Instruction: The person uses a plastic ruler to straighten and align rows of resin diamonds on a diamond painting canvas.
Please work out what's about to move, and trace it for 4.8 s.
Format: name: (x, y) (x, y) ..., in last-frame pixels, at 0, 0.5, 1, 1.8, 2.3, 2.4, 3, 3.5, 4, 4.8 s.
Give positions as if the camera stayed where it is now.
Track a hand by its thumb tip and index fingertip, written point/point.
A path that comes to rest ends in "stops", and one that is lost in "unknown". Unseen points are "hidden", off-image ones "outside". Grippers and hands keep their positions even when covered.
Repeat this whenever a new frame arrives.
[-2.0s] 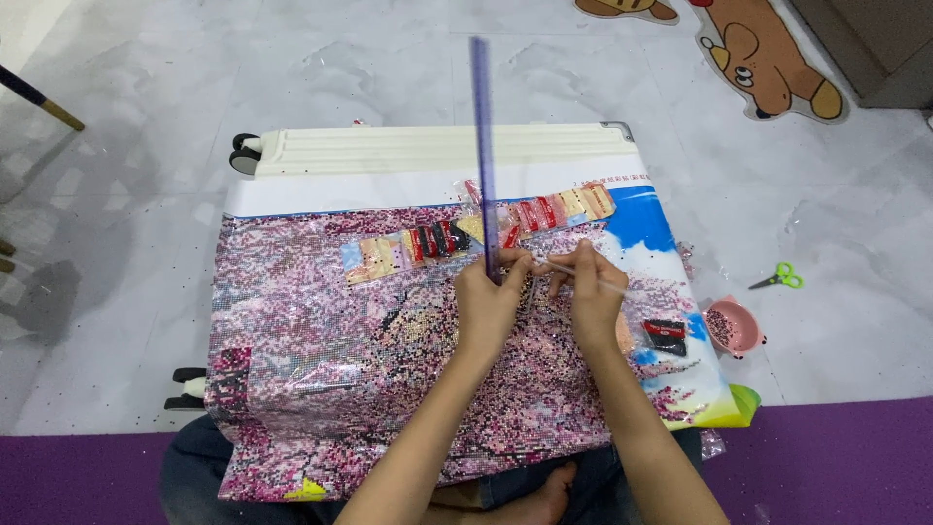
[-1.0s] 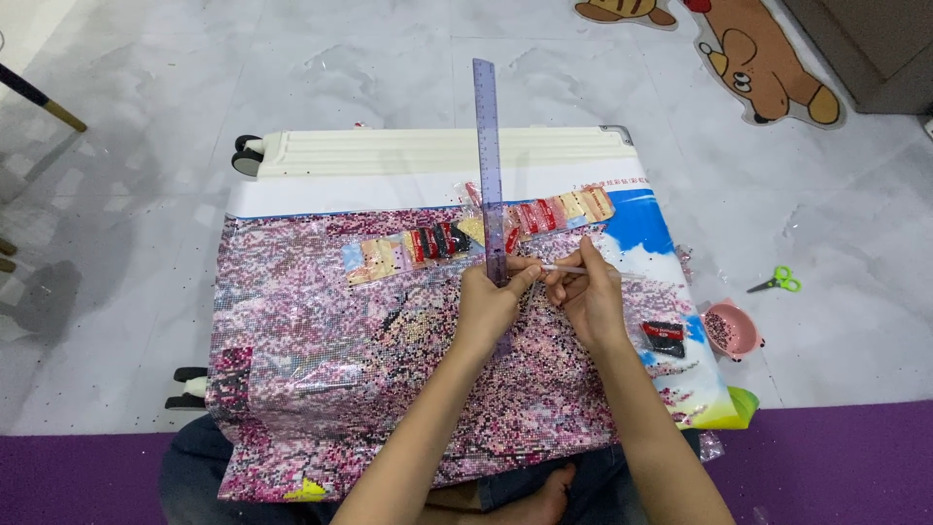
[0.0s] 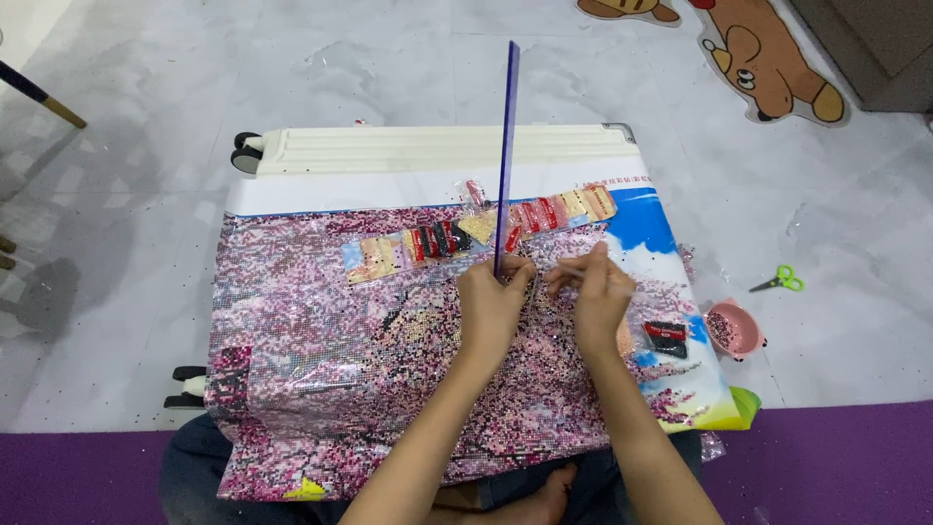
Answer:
translucent purple plastic ruler: (503, 201) (517, 212) (561, 203) (281, 261) (240, 284) (242, 284) (241, 283) (263, 273) (288, 257) (297, 252)
thin white diamond applicator pen: (601, 280) (606, 264) (606, 259) (602, 257) (593, 256) (592, 256) (582, 255) (470, 295) (454, 305) (452, 306)
left hand: (533, 273)/(531, 271) (533, 273)/(526, 275) (578, 290)/(566, 281) (368, 276)/(386, 273) (330, 284)/(353, 295) (332, 285)/(354, 297) (345, 286)/(359, 294) (383, 301)/(394, 297) (381, 300)/(399, 319) (384, 301)/(399, 320)
right hand: (601, 246)/(561, 264) (609, 241)/(603, 261) (622, 236)/(608, 253) (554, 237)/(559, 285) (525, 245)/(527, 291) (527, 245)/(525, 290) (554, 233)/(539, 270) (440, 282)/(443, 321) (421, 298)/(437, 332) (417, 306)/(432, 332)

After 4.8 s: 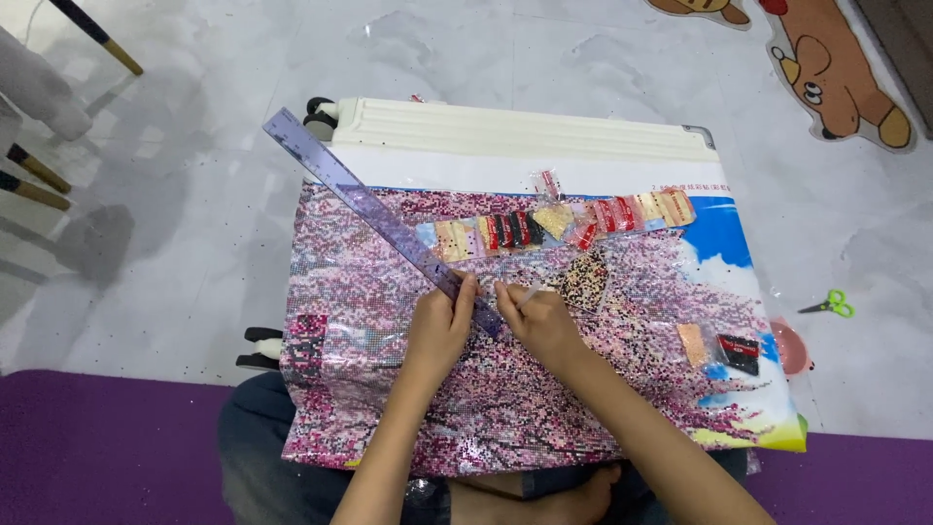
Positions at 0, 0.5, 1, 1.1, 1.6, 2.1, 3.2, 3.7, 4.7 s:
translucent purple plastic ruler: (388, 226) (382, 233) (334, 256) (333, 257) (331, 251) (346, 246) (413, 212) (412, 214) (462, 224)
thin white diamond applicator pen: (531, 295) (533, 294) (664, 257) (657, 267) (630, 273) (658, 272) hidden hidden (574, 288)
left hand: (468, 283)/(478, 303) (464, 278)/(478, 298) (456, 277)/(464, 265) (451, 274)/(459, 259) (450, 276)/(458, 252) (464, 284)/(477, 268) (486, 302)/(491, 299) (485, 303)/(490, 296) (481, 326)/(497, 327)
right hand: (497, 290)/(507, 318) (504, 292)/(510, 315) (615, 238)/(614, 265) (616, 247)/(612, 284) (600, 256)/(600, 299) (628, 243)/(621, 282) (504, 274)/(513, 315) (504, 275)/(511, 316) (592, 248)/(557, 285)

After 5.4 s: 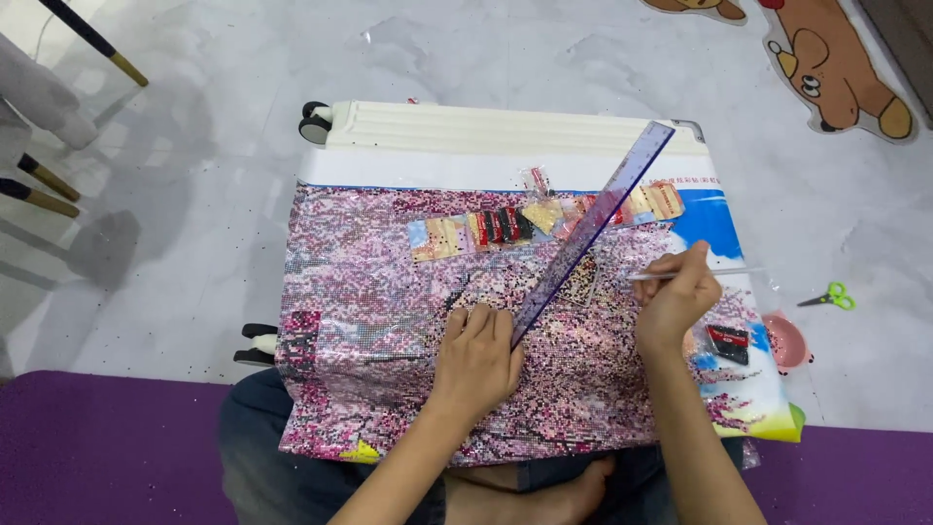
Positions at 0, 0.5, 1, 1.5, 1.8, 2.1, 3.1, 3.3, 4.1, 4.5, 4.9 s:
translucent purple plastic ruler: (577, 248) (592, 348) (547, 432) (567, 408) (547, 393) (548, 394) (523, 422) (526, 425) (406, 347) (354, 231) (354, 229)
thin white diamond applicator pen: (691, 273) (623, 461) (607, 464) (591, 439) (549, 404) (564, 396) (566, 428) (569, 423) (657, 417) (717, 283) (678, 237)
left hand: (515, 339)/(505, 322) (592, 477)/(555, 459) unknown
right hand: (698, 245)/(658, 276) (591, 406)/(573, 347) (550, 428)/(522, 466) (562, 424)/(557, 401) (541, 414)/(561, 358) (542, 419)/(556, 380) (538, 449)/(542, 438) (539, 449)/(541, 437) (659, 418)/(649, 412) (711, 253)/(687, 262) (683, 216)/(632, 228)

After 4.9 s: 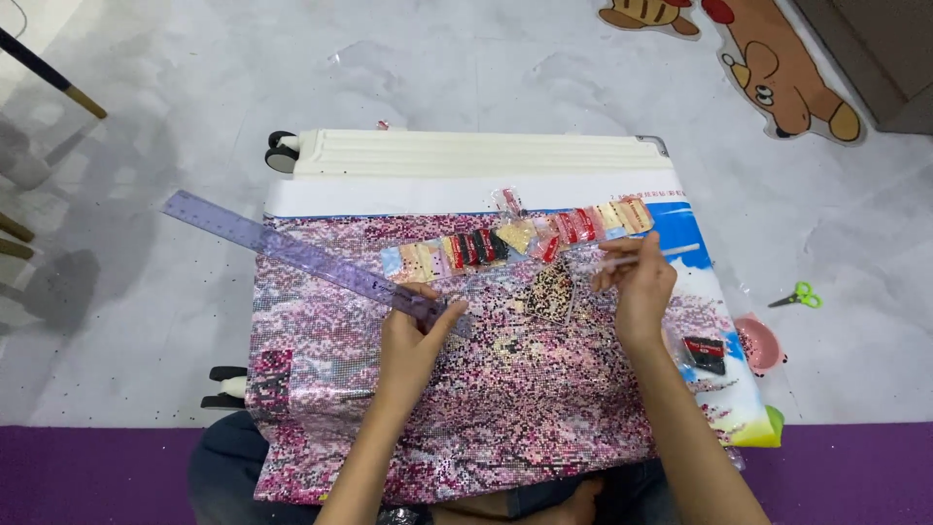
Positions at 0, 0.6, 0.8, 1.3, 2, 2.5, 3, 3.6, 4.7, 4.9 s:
translucent purple plastic ruler: (321, 264) (314, 246) (314, 246) (317, 246) (383, 239) (392, 236) (392, 238) (396, 236) (359, 246) (359, 245)
thin white diamond applicator pen: (650, 255) (600, 281) (605, 276) (619, 264) (575, 285) (541, 301) (547, 295) (531, 306) hidden hidden
left hand: (461, 304)/(439, 303) (444, 299)/(438, 296) (444, 299)/(438, 296) (447, 301)/(442, 296) (481, 305)/(479, 308) (481, 306)/(479, 310) (480, 306)/(477, 312) (479, 306)/(478, 313) (468, 301)/(473, 311) (469, 301)/(473, 313)
right hand: (653, 234)/(605, 247) (577, 257)/(570, 292) (574, 258)/(570, 294) (590, 251)/(574, 279) (524, 285)/(514, 322) (507, 292)/(504, 327) (514, 288)/(506, 324) (502, 296)/(499, 325) (562, 260)/(555, 294) (561, 259)/(553, 294)

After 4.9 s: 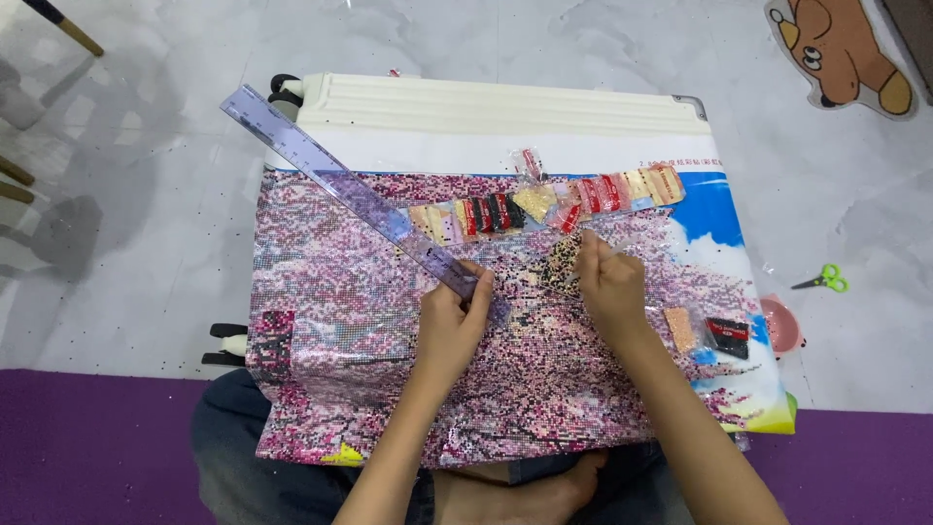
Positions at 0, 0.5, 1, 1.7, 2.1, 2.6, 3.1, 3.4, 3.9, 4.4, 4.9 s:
translucent purple plastic ruler: (375, 211) (366, 212) (403, 200) (405, 202) (405, 203) (453, 220) (584, 260) (565, 251) (532, 237) (571, 243) (554, 239)
thin white diamond applicator pen: hidden hidden (571, 267) (566, 270) (607, 286) (667, 309) (711, 340) (708, 346) (718, 349) (654, 254) (658, 255)
left hand: (489, 277)/(493, 289) (484, 276)/(490, 286) (500, 283)/(499, 288) (501, 284)/(496, 288) (502, 284)/(496, 288) (491, 314)/(504, 308) (543, 344)/(514, 321) (521, 321)/(518, 316) (524, 337)/(520, 311) (536, 339)/(525, 309) (533, 332)/(522, 308)
right hand: (588, 236)/(577, 273) (603, 240)/(576, 276) (535, 257)/(528, 298) (531, 260)/(524, 297) (522, 264)/(522, 298) (661, 278)/(614, 306) (713, 309)/(668, 343) (714, 316)/(662, 344) (727, 317)/(672, 343) (629, 232)/(605, 270) (596, 239)/(590, 271)

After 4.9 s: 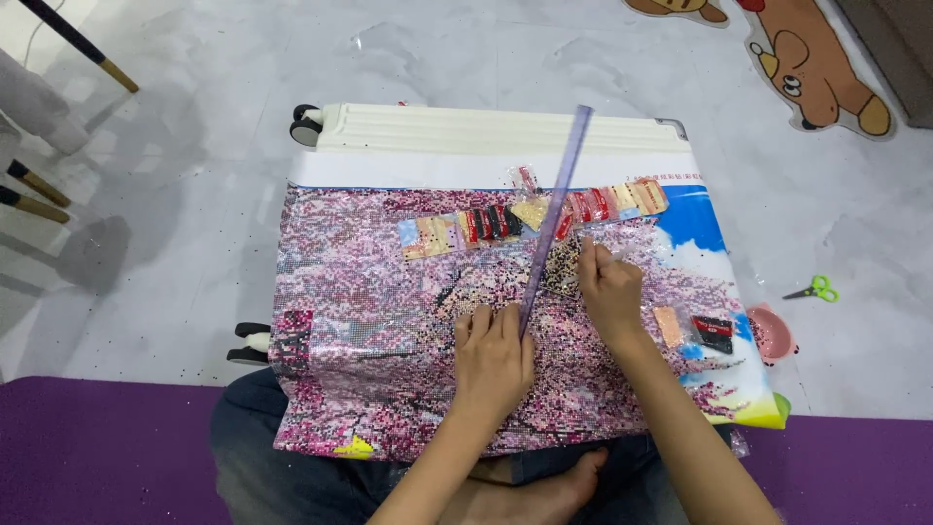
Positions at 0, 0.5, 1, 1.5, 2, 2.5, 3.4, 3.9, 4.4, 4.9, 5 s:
translucent purple plastic ruler: (545, 244) (533, 238) (425, 241) (412, 222) (408, 223) (400, 232) (407, 228) stops
thin white diamond applicator pen: (642, 258) (646, 259) (650, 261) (646, 255) (643, 249) (639, 244) (633, 249) (579, 273) (564, 276) stops
left hand: (527, 330)/(517, 308) (522, 329)/(514, 307) (494, 303)/(503, 301) (488, 276)/(499, 277) (484, 276)/(494, 276) (474, 273)/(491, 287) stops
right hand: (585, 244)/(580, 274) (577, 246)/(577, 271) (627, 239)/(596, 269) (541, 260)/(533, 305) (534, 261)/(530, 301) (617, 228)/(592, 261) (607, 232)/(585, 265) (551, 261)/(538, 297) (523, 270)/(523, 298) (543, 262)/(532, 299) (534, 265)/(528, 302)

